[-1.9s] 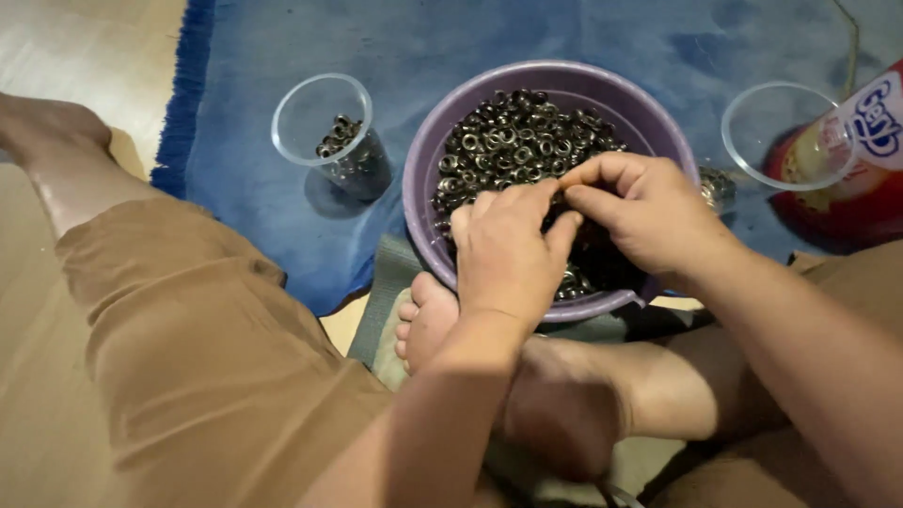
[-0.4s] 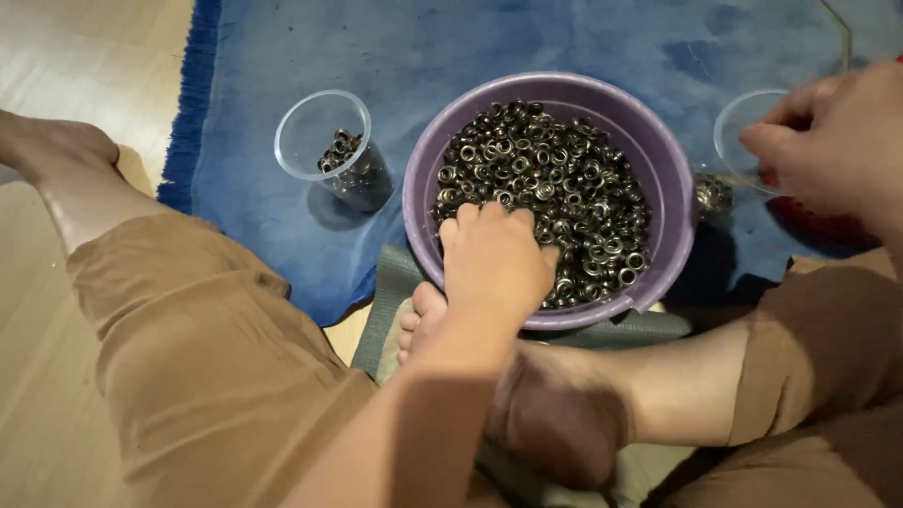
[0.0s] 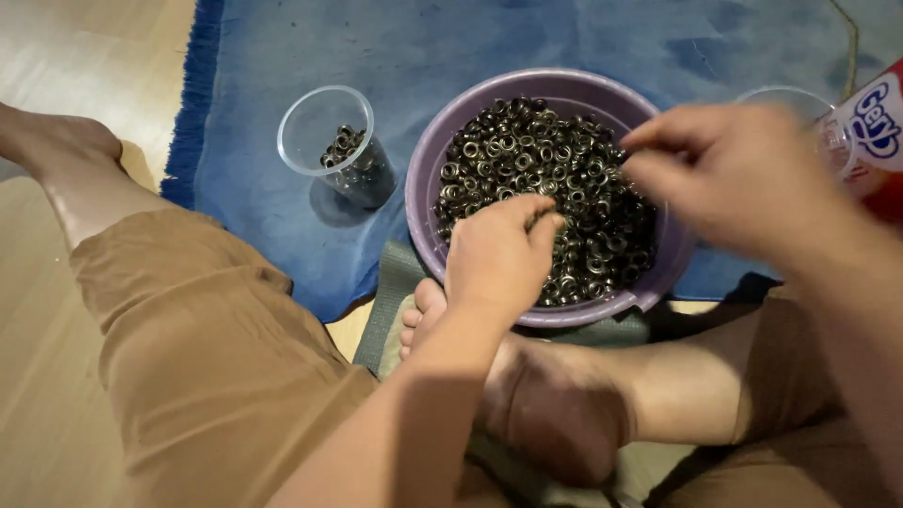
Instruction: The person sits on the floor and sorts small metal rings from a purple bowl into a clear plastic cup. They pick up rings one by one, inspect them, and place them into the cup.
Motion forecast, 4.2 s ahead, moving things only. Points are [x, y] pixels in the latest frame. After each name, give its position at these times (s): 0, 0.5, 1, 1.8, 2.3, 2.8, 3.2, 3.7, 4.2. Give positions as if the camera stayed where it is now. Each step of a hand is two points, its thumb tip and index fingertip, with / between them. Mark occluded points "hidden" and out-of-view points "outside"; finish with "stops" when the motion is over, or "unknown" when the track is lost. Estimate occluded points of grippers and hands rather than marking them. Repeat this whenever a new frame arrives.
small metal ring: hidden [555, 195] [552, 202] [541, 206] [340, 132] hidden hidden hidden hidden
small metal ring: hidden hidden hidden hidden hidden [550, 202] [446, 186] [350, 147] hidden
left hand: [556, 217]/[553, 202] [556, 210]/[549, 190] [531, 212]/[538, 202] [545, 219]/[532, 204] [353, 127]/[340, 125] [553, 218]/[553, 194] [463, 165]/[458, 164] [362, 145]/[347, 131] [524, 250]/[528, 235]
right hand: [633, 165]/[624, 144] [572, 202]/[561, 187] [577, 205]/[565, 194] [555, 215]/[553, 202] [525, 273]/[512, 253] [561, 209]/[551, 200] [566, 207]/[552, 194] [572, 203]/[555, 191] [761, 104]/[754, 98]

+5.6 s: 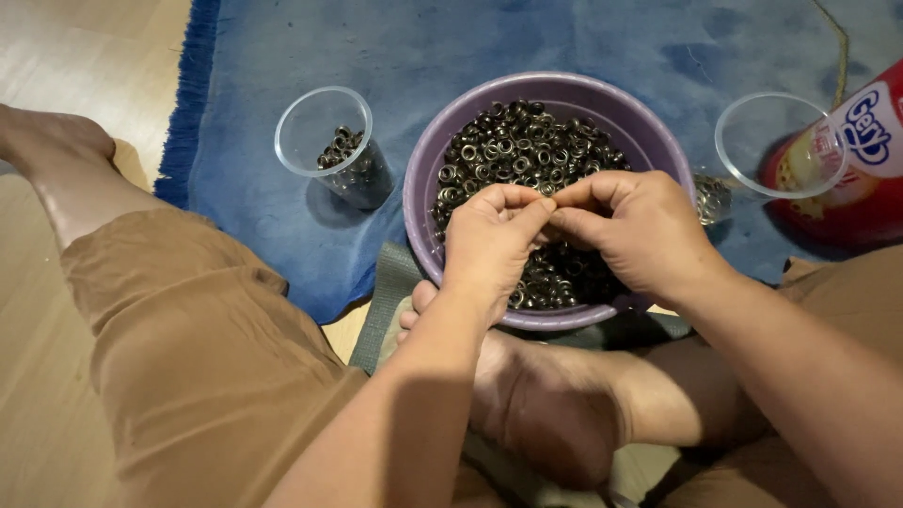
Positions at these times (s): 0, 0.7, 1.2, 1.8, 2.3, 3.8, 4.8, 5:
small metal ring: [550, 203] [557, 197] [552, 201] [545, 192] [550, 199] [645, 177] [583, 231] [592, 235]
left hand: [553, 203]/[546, 199] [549, 201]/[546, 202] [554, 201]/[544, 203] [548, 199]/[540, 188] [552, 202]/[552, 197] [646, 180]/[642, 175] [591, 242]/[590, 230] [593, 237]/[591, 225]
right hand: [553, 213]/[544, 196] [564, 213]/[552, 188] [558, 207]/[549, 195] [548, 214]/[540, 204] [551, 216]/[544, 191] [648, 187]/[649, 176] [600, 251]/[586, 222] [599, 246]/[586, 231]

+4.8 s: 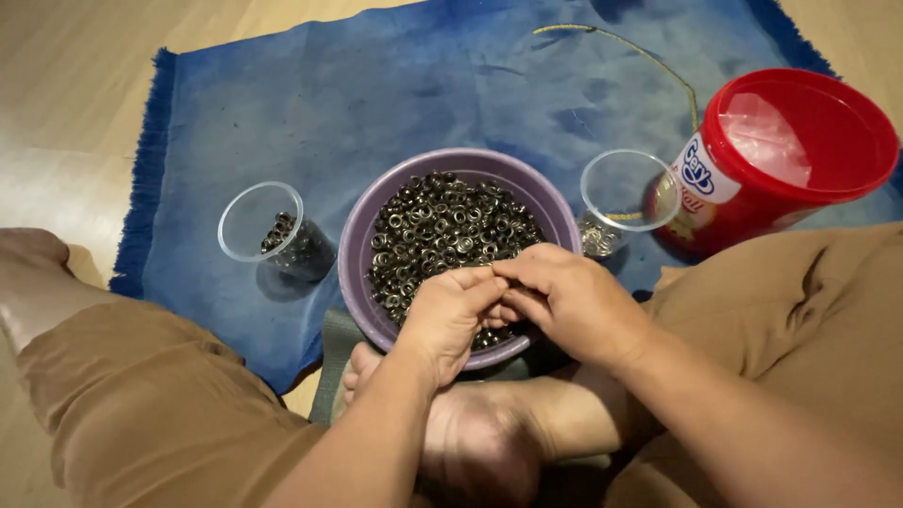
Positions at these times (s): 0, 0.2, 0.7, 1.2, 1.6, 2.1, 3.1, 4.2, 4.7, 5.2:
small metal ring: [498, 274] [506, 277] [504, 266] [535, 228] hidden hidden hidden hidden hidden hidden
left hand: [508, 282]/[510, 271] [507, 278]/[508, 268] [501, 270]/[504, 266] [496, 273]/[498, 267] [480, 262]/[482, 263] [485, 268]/[486, 258] [500, 272]/[499, 269] [501, 275]/[501, 267] [499, 267]/[498, 266] [499, 268]/[500, 270]
right hand: [510, 290]/[495, 267] [510, 285]/[497, 274] [520, 260]/[502, 252] [546, 229]/[531, 225] [651, 171]/[648, 168] [647, 159]/[641, 143] [502, 282]/[493, 271] [508, 268]/[501, 253] [497, 279]/[495, 243] [500, 291]/[483, 259]

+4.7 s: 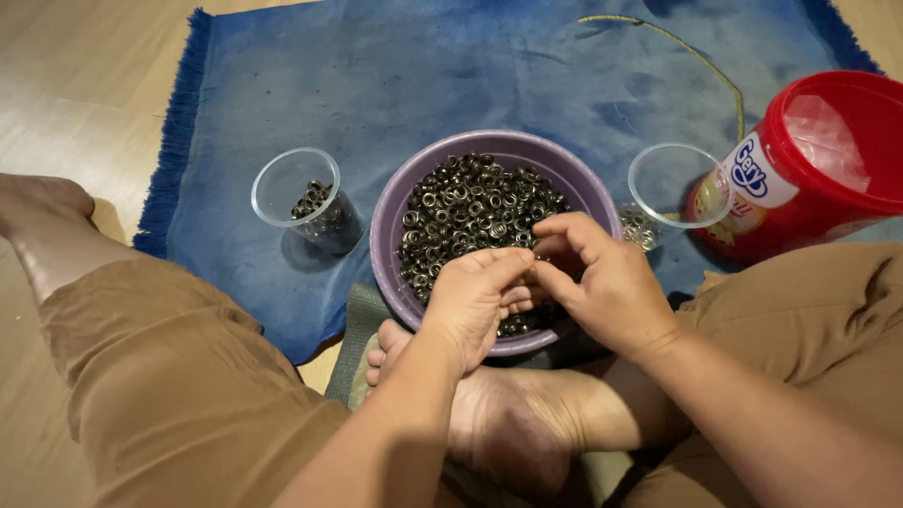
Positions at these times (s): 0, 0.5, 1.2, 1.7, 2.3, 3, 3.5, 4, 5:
small metal ring: [536, 255] [529, 259] [565, 219] [686, 169] hidden hidden hidden hidden hidden
small metal ring: hidden hidden hidden hidden hidden [515, 257] [533, 257] [525, 253] [712, 164]
left hand: [533, 254]/[529, 254] [531, 255]/[530, 258] [526, 259]/[518, 246] [511, 272]/[514, 267] [509, 284]/[500, 269] [507, 269]/[508, 269] [505, 260]/[511, 257] [507, 265]/[510, 259] [492, 273]/[478, 273]
right hand: [531, 266]/[532, 228] [532, 278]/[519, 244] [572, 216]/[564, 216] [686, 165]/[698, 159] [547, 258]/[537, 241] [525, 266]/[523, 261] [546, 261]/[538, 258] [539, 258]/[531, 249] [727, 167]/[716, 148]

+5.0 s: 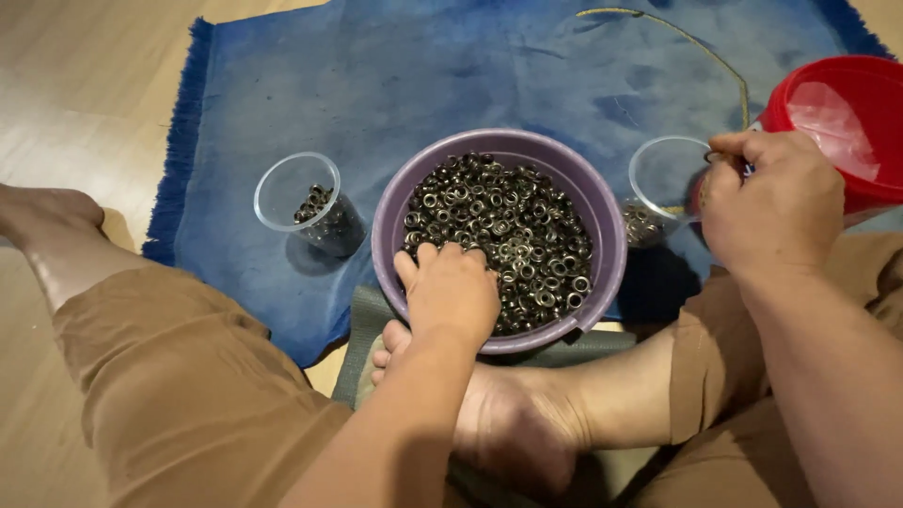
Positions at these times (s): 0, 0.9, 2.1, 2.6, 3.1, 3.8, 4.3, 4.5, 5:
small metal ring: hidden hidden [517, 255] [514, 252] [509, 244] [333, 207] hidden hidden hidden
small metal ring: hidden hidden hidden hidden hidden hidden [514, 250] [514, 248] [482, 236]
left hand: [492, 273]/[479, 273] [497, 278]/[505, 277] [527, 271]/[532, 260] [508, 252]/[510, 255] [502, 254]/[508, 245] [344, 210]/[333, 194] [523, 265]/[515, 250] [513, 263]/[508, 254] [474, 234]/[477, 226]
right hand: [727, 159]/[716, 140] [523, 270]/[515, 270] [525, 248]/[523, 254] [523, 268]/[513, 257] [523, 251]/[502, 233] [512, 284]/[508, 281] [522, 248]/[517, 233] [521, 255]/[516, 238] [524, 248]/[509, 233]

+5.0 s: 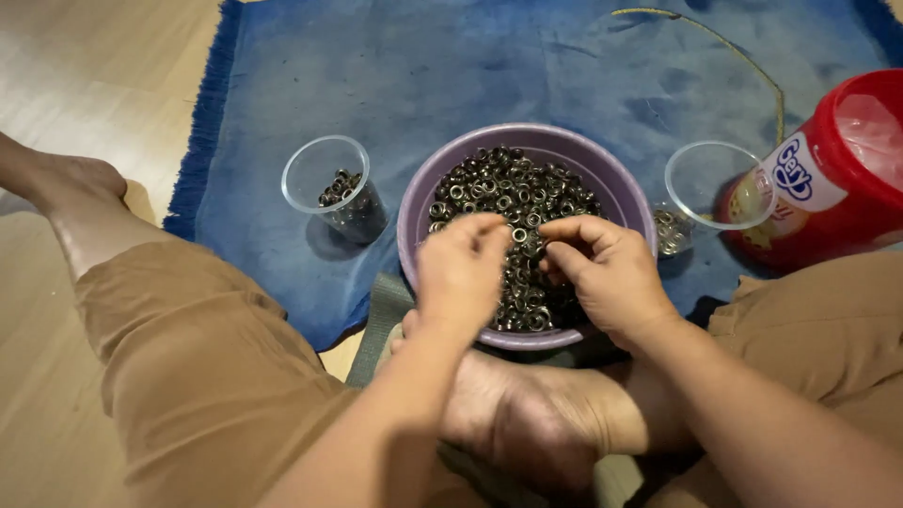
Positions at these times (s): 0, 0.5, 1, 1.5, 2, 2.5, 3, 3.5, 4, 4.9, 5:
small metal ring: [508, 230] [532, 246] [492, 224] [333, 169] hidden hidden hidden hidden hidden hidden hidden
small metal ring: hidden hidden hidden hidden hidden [541, 256] [368, 170] hidden hidden hidden hidden
left hand: [500, 228]/[504, 220] [526, 246]/[534, 241] [491, 227]/[494, 221] [344, 170]/[335, 161] [500, 278]/[503, 283] [544, 265]/[542, 248] [364, 182]/[360, 178] [407, 196]/[393, 193] [528, 261]/[522, 251] [533, 261]/[528, 237] [521, 253]/[517, 233]
right hand: [550, 245]/[536, 229] [536, 257]/[533, 236] [560, 249]/[543, 234] [520, 300]/[510, 262] [522, 295]/[532, 283] [548, 251]/[547, 249] [521, 224]/[524, 175] [494, 288]/[491, 271] [533, 274]/[515, 247] [541, 242]/[534, 261] [541, 236]/[527, 252]

